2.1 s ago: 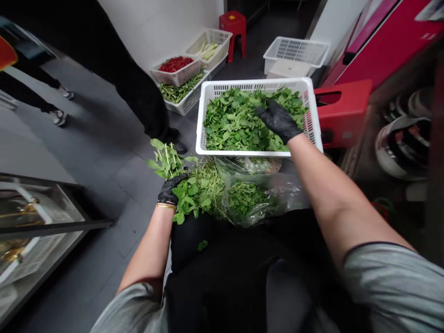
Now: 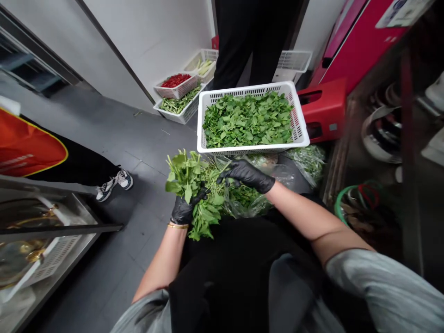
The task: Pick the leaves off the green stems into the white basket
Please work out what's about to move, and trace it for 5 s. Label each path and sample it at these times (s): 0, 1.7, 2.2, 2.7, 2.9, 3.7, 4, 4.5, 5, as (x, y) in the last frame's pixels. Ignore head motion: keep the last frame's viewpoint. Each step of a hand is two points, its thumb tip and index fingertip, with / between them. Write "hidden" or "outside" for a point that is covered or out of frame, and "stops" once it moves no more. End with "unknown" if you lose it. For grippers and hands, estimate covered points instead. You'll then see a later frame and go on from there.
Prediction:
bunch of leafy green stems: (195, 188) (208, 199) (195, 212) (185, 194) (187, 185) (196, 182) (195, 185) (201, 182) (182, 181)
left hand: (207, 191)/(199, 180) (213, 191)/(212, 189) (204, 199)/(202, 195) (194, 182)/(193, 182) (197, 178)/(195, 175) (200, 177)/(203, 176) (199, 177)/(199, 175) (210, 181)/(206, 173) (195, 175)/(194, 174)
right hand: (220, 173)/(222, 177) (218, 184)/(210, 187) (219, 212)/(216, 212) (226, 212)/(235, 212) (235, 142)/(236, 143) (202, 166)/(206, 167) (204, 178)/(209, 178) (210, 195)/(215, 198) (232, 139)/(230, 148)

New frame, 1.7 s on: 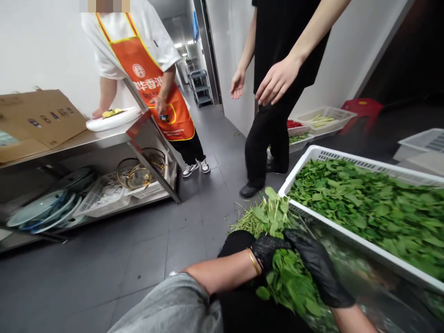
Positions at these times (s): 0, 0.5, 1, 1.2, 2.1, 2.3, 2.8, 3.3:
bunch of leafy green stems: (279, 245) (262, 247) (258, 221) (264, 215) (273, 220) (273, 222) (280, 224) (261, 208)
left hand: (292, 245)/(289, 240) (282, 244)/(277, 238) (274, 219)/(271, 217) (279, 217)/(276, 212) (280, 218)/(281, 218) (280, 217)/(279, 215) (293, 231)/(289, 219) (277, 213)/(274, 210)
right hand: (301, 241)/(286, 236) (285, 271)/(277, 266) (296, 280)/(307, 291) (353, 216)/(349, 217) (292, 212)/(292, 213) (288, 223)/(290, 226) (282, 243)/(284, 250) (348, 210)/(334, 215)

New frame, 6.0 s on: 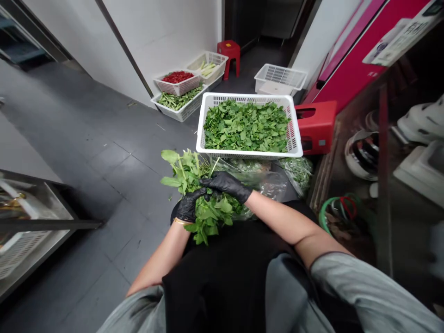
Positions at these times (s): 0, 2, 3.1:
bunch of leafy green stems: (198, 192) (188, 192) (194, 189)
right hand: (206, 173)/(210, 177) (200, 194)/(208, 197) (200, 164)/(202, 166)

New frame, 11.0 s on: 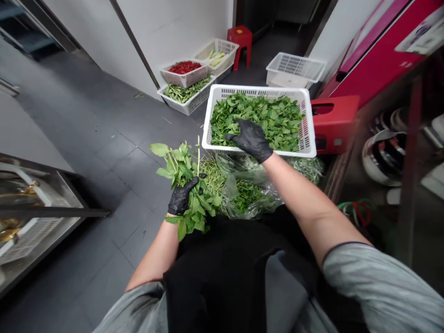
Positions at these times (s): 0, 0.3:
left hand: (202, 178)/(201, 173) (187, 180)/(190, 178)
right hand: (221, 132)/(229, 126) (211, 152)/(208, 159)

